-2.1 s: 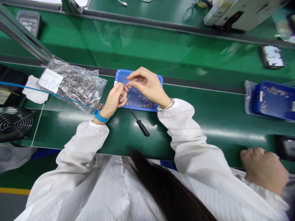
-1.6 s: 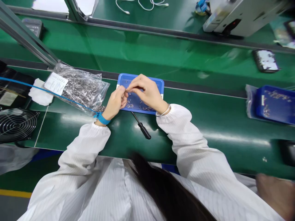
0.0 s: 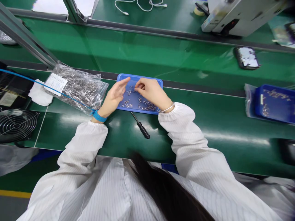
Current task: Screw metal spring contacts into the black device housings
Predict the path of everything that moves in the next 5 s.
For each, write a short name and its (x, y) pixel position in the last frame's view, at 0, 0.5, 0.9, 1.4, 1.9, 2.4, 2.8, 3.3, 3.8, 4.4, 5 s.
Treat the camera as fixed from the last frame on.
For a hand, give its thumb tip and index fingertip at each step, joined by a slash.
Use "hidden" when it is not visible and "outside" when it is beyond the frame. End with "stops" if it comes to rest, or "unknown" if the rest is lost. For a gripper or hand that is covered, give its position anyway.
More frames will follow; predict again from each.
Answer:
tangled clump of metal springs: hidden hidden hidden hidden hidden (103, 115) (102, 115) (99, 109) (100, 111) (105, 115) (105, 115)
left hand: (129, 97)/(130, 80) (128, 95)/(132, 89) (119, 94)/(119, 92) (121, 94)/(121, 95) (120, 94)/(121, 89) (103, 106)/(104, 101) (106, 118)/(106, 111) (99, 112)/(95, 103) (100, 114)/(102, 107) (86, 111)/(80, 99) (88, 113)/(86, 102)
right hand: (135, 90)/(134, 90) (132, 95)/(131, 96) (126, 95)/(125, 94) (129, 90)/(126, 88) (137, 85)/(133, 86) (127, 90)/(124, 87) (108, 118)/(107, 112) (109, 102)/(106, 97) (110, 107)/(102, 98) (120, 112)/(119, 113) (118, 117)/(119, 116)

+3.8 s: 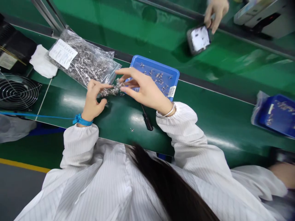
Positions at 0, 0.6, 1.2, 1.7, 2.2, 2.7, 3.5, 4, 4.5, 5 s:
tangled clump of metal springs: (112, 90) (117, 96) stops
left hand: (109, 94)/(112, 88) (96, 87)/(90, 73) (98, 90)/(96, 78) (113, 120)/(118, 118) (134, 95)/(133, 93) (126, 91)/(126, 93) (136, 101)/(135, 101) (136, 102)/(134, 102) (141, 106)/(135, 107) (140, 104)/(135, 107)
right hand: (123, 87)/(115, 76) (130, 96)/(126, 98) (126, 101)/(126, 101) (142, 96)/(139, 95) (138, 100)/(131, 97) (138, 102)/(134, 105) (144, 105)/(139, 100) (141, 102)/(137, 96) (143, 102)/(144, 105) (142, 106)/(138, 108)

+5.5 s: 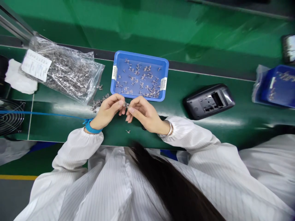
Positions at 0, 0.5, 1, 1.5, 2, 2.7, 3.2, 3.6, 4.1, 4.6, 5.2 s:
tangled clump of metal springs: (99, 103) (99, 103) (99, 103) (99, 103) (99, 103) (99, 103) (99, 103) (99, 103) (99, 103) (99, 103) (110, 108)
left hand: (125, 101)/(123, 105) (127, 99)/(124, 106) (129, 88)/(129, 84) (102, 90)/(101, 88) (105, 87)/(100, 84) (129, 89)/(126, 85) (137, 106)/(137, 96) (134, 98)/(131, 95) (129, 96)/(127, 105) (121, 88)/(121, 99) (116, 113)/(114, 104)
right hand: (130, 109)/(131, 108) (128, 108)/(131, 109) (143, 85)/(142, 86) (117, 98)/(114, 99) (127, 139)/(125, 127) (136, 95)/(135, 94) (130, 108)/(130, 107) (133, 97)/(128, 95) (127, 103)/(129, 104) (138, 89)/(138, 90) (116, 116)/(115, 109)

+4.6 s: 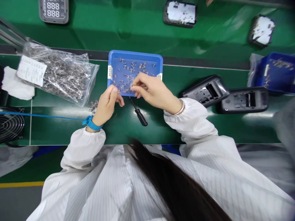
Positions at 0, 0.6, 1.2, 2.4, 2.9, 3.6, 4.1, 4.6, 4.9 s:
tangled clump of metal springs: (94, 107) (108, 108) (105, 94) (99, 95) stops
left hand: (117, 87)/(118, 98) (114, 113)/(112, 104) (92, 93)/(96, 93) (100, 98)/(98, 92) (116, 96)/(114, 90) (130, 98)/(121, 101) (130, 76)/(128, 80) (131, 76)/(131, 84) (135, 80)/(129, 87)
right hand: (133, 87)/(134, 88) (115, 115)/(113, 109) (110, 95)/(108, 91) (111, 99)/(111, 100) (111, 90)/(113, 92) (137, 94)/(129, 99) (144, 70)/(139, 71) (136, 76)/(138, 77) (142, 85)/(139, 91)

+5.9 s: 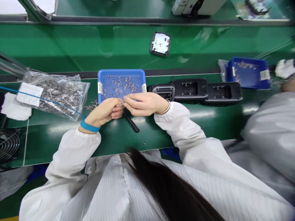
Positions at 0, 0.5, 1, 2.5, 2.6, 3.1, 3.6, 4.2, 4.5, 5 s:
black screwdriver: (131, 122) (131, 122) (131, 122) (132, 118) (131, 118) (133, 135) (161, 123) (136, 160) stops
black device housing: (162, 93) (162, 93) (162, 93) (162, 93) (162, 93) (162, 93) (162, 93) (139, 138) stops
metal spring contact: hidden hidden hidden hidden hidden (122, 128) (138, 132) hidden hidden hidden
left hand: (124, 102)/(114, 108) (116, 90)/(119, 82) (96, 133)/(89, 122) (84, 119)/(89, 118) (83, 121)/(88, 120) (118, 129)/(120, 128) (139, 130)/(135, 132) (134, 133)/(132, 133) (134, 130)/(133, 130) (132, 132)/(132, 132)
right hand: (128, 107)/(127, 111) (135, 91)/(124, 88) (148, 145)/(143, 147) (103, 116)/(106, 111) (103, 117)/(108, 114) (127, 131)/(121, 125) (148, 117)/(149, 109) (130, 156)/(123, 144) stops

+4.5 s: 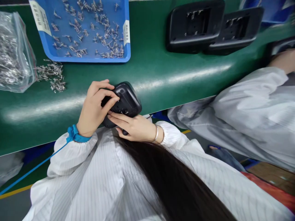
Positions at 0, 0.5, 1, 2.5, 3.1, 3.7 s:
black screwdriver: (125, 132) (125, 132) (125, 132) (137, 123) (139, 128) (131, 126)
left hand: (118, 99)/(117, 99) (115, 101)/(114, 101) (115, 99)/(113, 99) (118, 116)/(118, 116) (122, 121)/(120, 120) (114, 99)/(113, 100)
right hand: (117, 128)/(107, 118) (117, 127)/(107, 117) (118, 127)/(108, 117) (124, 117)/(120, 113) (126, 120)/(121, 120) (123, 118)/(119, 114)

